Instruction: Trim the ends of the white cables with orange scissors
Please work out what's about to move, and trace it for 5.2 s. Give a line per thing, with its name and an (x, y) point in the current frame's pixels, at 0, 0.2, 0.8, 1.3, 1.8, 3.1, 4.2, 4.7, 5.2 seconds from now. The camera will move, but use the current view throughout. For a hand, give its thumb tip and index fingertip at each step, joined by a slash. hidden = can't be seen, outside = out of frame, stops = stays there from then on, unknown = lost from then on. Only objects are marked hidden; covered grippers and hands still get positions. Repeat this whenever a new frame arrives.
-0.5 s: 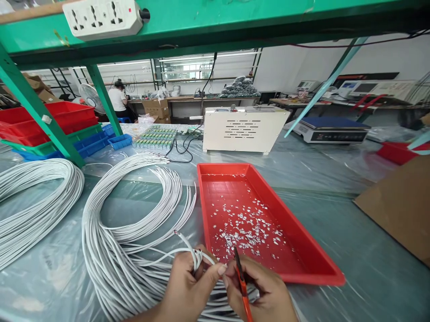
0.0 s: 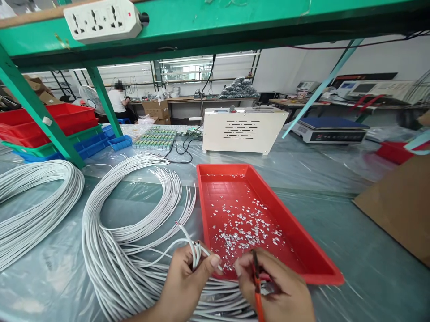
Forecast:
orange-handled scissors: (257, 281) (268, 268) (266, 289) (279, 300) (261, 258) (269, 259) (285, 317) (278, 292) (276, 311)
small bunch of white cables: (195, 252) (194, 251) (204, 261) (208, 233) (208, 229) (235, 311) (237, 321) (234, 321) (218, 288)
left hand: (220, 254)/(220, 270) (219, 252)/(221, 266) (227, 273)/(224, 296) (213, 234)/(214, 247) (214, 232)/(210, 238) (238, 294)/(244, 287) (237, 308)/(246, 310) (236, 311)/(244, 309) (220, 279)/(230, 275)
right hand: (239, 267)/(240, 274) (251, 251)/(255, 262) (241, 272)/(249, 291) (270, 296)/(293, 318) (251, 256)/(268, 270) (263, 256)/(279, 271) (269, 299)/(276, 312) (260, 279)/(269, 296) (259, 290)/(264, 301)

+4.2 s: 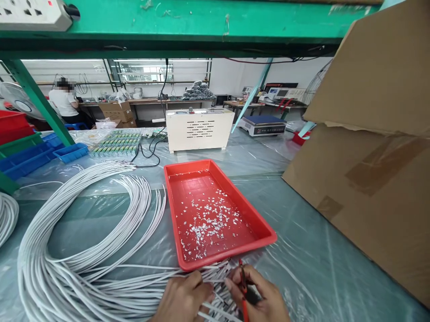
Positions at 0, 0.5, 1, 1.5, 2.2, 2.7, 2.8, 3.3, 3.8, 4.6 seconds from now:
orange-handled scissors: (243, 286) (236, 268) (235, 284) (249, 321) (200, 259) (214, 281) (219, 252) (196, 230) (190, 234) (197, 249)
small bunch of white cables: (208, 309) (205, 310) (187, 284) (194, 316) (164, 250) (158, 240) (159, 241) (165, 244) (163, 248) (156, 242)
left hand: (208, 296)/(216, 294) (207, 299)/(213, 294) (187, 275)/(197, 268) (191, 318)/outside (185, 256)/(186, 264) (175, 236)/(185, 247) (177, 238)/(186, 252) (181, 247)/(192, 258) (181, 251)/(192, 257) (172, 243)/(177, 258)
right hand: (231, 277)/(237, 286) (222, 262)/(231, 274) (222, 272)/(227, 280) (223, 305)/(237, 320) (182, 257)/(190, 258) (196, 271)/(209, 276) (196, 257)/(206, 257) (182, 239)/(189, 236) (180, 241)/(183, 241) (190, 246)/(203, 255)

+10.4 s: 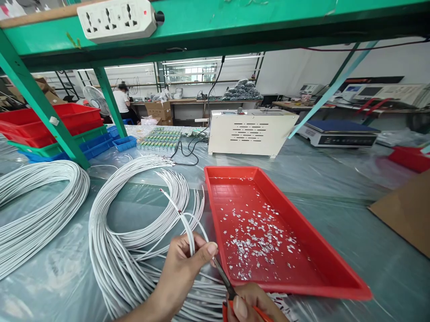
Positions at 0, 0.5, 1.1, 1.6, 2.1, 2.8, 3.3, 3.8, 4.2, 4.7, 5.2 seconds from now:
orange-handled scissors: hidden hidden (253, 283) (246, 289) (241, 289) (279, 247) (244, 297) (273, 263) (274, 275) outside (292, 292)
small bunch of white cables: (191, 240) (191, 237) (196, 242) (197, 245) (200, 248) (202, 245) (209, 246) (218, 261) (217, 259) (229, 282) (209, 247)
left hand: (216, 241)/(211, 262) (211, 237)/(212, 254) (222, 250)/(214, 256) (227, 258)/(221, 265) (228, 260)/(222, 272) (224, 250)/(222, 265) (230, 253)/(231, 277) (248, 282)/(255, 283) (243, 277)/(242, 276) (249, 300)/(248, 296) (220, 249)/(220, 264)

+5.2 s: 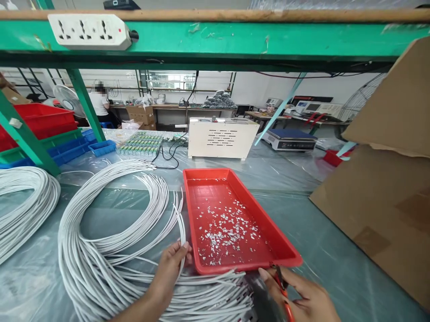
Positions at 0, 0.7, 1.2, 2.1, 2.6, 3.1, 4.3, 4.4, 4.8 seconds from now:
orange-handled scissors: (246, 268) (229, 250) (241, 265) (236, 251) (237, 255) (237, 257) (240, 257) (244, 256) (241, 249)
small bunch of white cables: (183, 241) (197, 227) (199, 228) (203, 236) (206, 238) (205, 240) (200, 236) (202, 237) (204, 240)
left hand: (192, 243)/(192, 256) (205, 223)/(207, 229) (211, 232)/(205, 232) (216, 241)/(210, 242) (219, 245)/(216, 248) (220, 248)/(217, 252) (216, 239)/(215, 243) (217, 240)/(215, 243) (219, 244)/(218, 245)

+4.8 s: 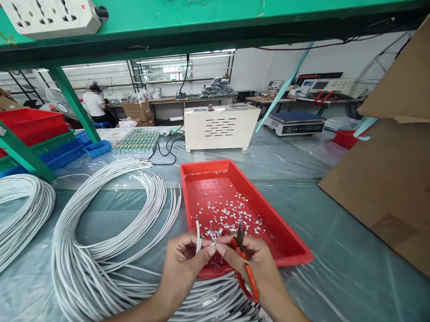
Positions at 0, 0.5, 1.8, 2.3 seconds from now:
left hand: (215, 248)/(215, 248) (219, 250)/(219, 254) (211, 241)/(220, 259) (215, 249)/(223, 266)
right hand: (214, 251)/(213, 243) (216, 249)/(222, 253) (222, 251)/(244, 266) (225, 253)/(249, 266)

